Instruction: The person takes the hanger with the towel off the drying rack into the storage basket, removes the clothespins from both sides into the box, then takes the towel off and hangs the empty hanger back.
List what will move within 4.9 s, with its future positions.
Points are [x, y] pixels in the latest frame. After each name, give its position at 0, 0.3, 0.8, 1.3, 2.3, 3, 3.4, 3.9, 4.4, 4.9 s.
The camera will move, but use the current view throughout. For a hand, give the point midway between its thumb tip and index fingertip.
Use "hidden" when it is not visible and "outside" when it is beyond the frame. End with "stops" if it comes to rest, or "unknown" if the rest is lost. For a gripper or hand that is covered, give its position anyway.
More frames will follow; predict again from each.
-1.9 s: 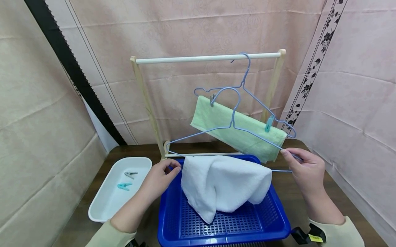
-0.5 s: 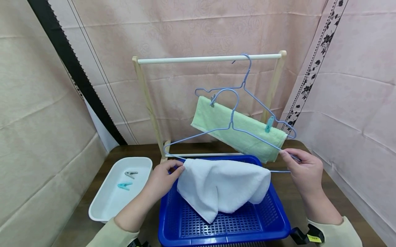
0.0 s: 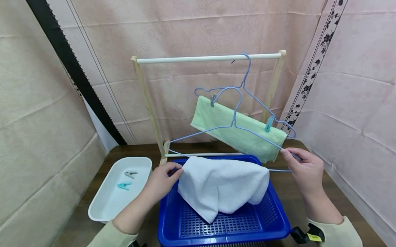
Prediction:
white towel: [222, 185] [222, 184] [221, 184] [221, 183] [220, 184] [219, 184] [219, 184] [218, 184] [217, 184] [220, 206]
left hand: [182, 170] [182, 172] [180, 174] [179, 175] [185, 171] [188, 165] [187, 166] [186, 170] [185, 175] [188, 185]

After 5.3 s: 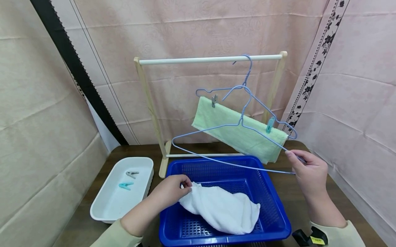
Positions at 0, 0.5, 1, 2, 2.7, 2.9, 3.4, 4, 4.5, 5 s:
thin blue wire hanger: [241, 124] [242, 125] [241, 123] [224, 101] [209, 86] [206, 82] [199, 78] [190, 85] [186, 91] [186, 91]
left hand: [190, 189] [190, 186] [186, 179] [152, 129] [146, 103] stops
right hand: [288, 153] [288, 153] [288, 152] [273, 130] [253, 112] [249, 108] [239, 104] [226, 107] [225, 112] [225, 114]

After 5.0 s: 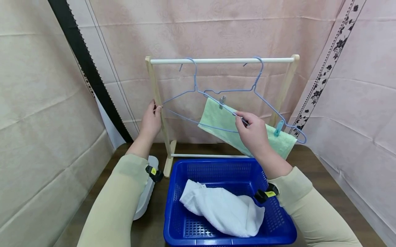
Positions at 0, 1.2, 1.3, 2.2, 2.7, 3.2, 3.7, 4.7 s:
green towel: [235, 128] [235, 128] [235, 128] [235, 128] [235, 128] [235, 128] [245, 132] [248, 132]
right hand: [234, 115] [240, 125] [241, 126] [270, 127] [291, 124] [297, 123] [292, 127] [290, 127]

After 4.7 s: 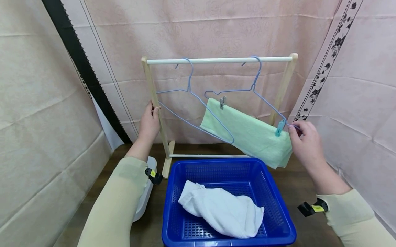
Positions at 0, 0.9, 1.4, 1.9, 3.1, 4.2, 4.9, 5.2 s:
blue notched hanger: [252, 90] [252, 90] [253, 90] [257, 85] [272, 89] [274, 122] [272, 142] [267, 151]
green towel: [247, 133] [249, 134] [252, 136] [252, 133] [266, 141] [279, 170] [279, 181] [278, 184]
gray clothespin: [223, 103] [223, 104] [225, 105] [224, 102] [233, 106] [235, 137] [236, 155] [231, 166]
teal clothespin: [280, 128] [282, 127] [285, 127] [288, 125] [306, 133] [316, 164] [317, 181] [315, 187]
right hand: [289, 126] [289, 124] [292, 123] [295, 121] [316, 130] [325, 163] [325, 179] [323, 186]

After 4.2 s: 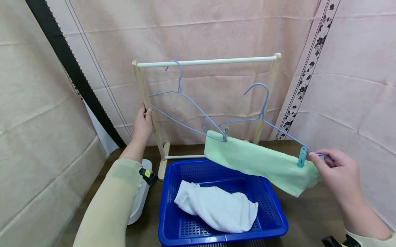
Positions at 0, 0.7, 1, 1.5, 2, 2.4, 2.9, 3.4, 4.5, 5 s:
blue notched hanger: [261, 119] [260, 138] [255, 147] [248, 148] [242, 137] [232, 131] [224, 128] [220, 125] [215, 121] [212, 121]
green towel: [262, 161] [262, 171] [261, 174] [255, 172] [246, 171] [236, 170] [228, 171] [226, 170] [220, 167] [217, 168]
gray clothespin: [225, 134] [226, 152] [222, 163] [216, 164] [207, 154] [196, 153] [186, 153] [185, 151] [179, 148] [175, 148]
teal clothespin: [303, 157] [304, 173] [303, 179] [299, 177] [291, 165] [281, 159] [271, 154] [267, 152] [261, 149] [257, 149]
left hand: [148, 104] [147, 105] [147, 108] [148, 114] [147, 117] [145, 119] [144, 121] [140, 133] [149, 143] [164, 148]
right hand: [311, 156] [311, 172] [310, 178] [306, 177] [300, 165] [289, 157] [279, 151] [274, 148] [269, 144] [264, 144]

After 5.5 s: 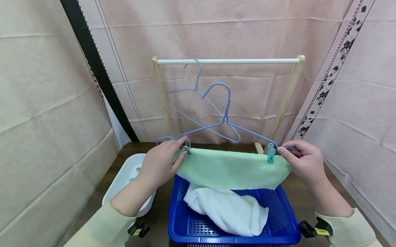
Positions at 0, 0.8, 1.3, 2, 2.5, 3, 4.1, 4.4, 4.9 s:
gray clothespin: [187, 147] [188, 148] [187, 149] [185, 149] [181, 150] [173, 150] [146, 163] [140, 169] [138, 179]
left hand: [185, 146] [187, 150] [185, 151] [181, 148] [176, 149] [168, 150] [152, 162] [146, 169] [141, 179]

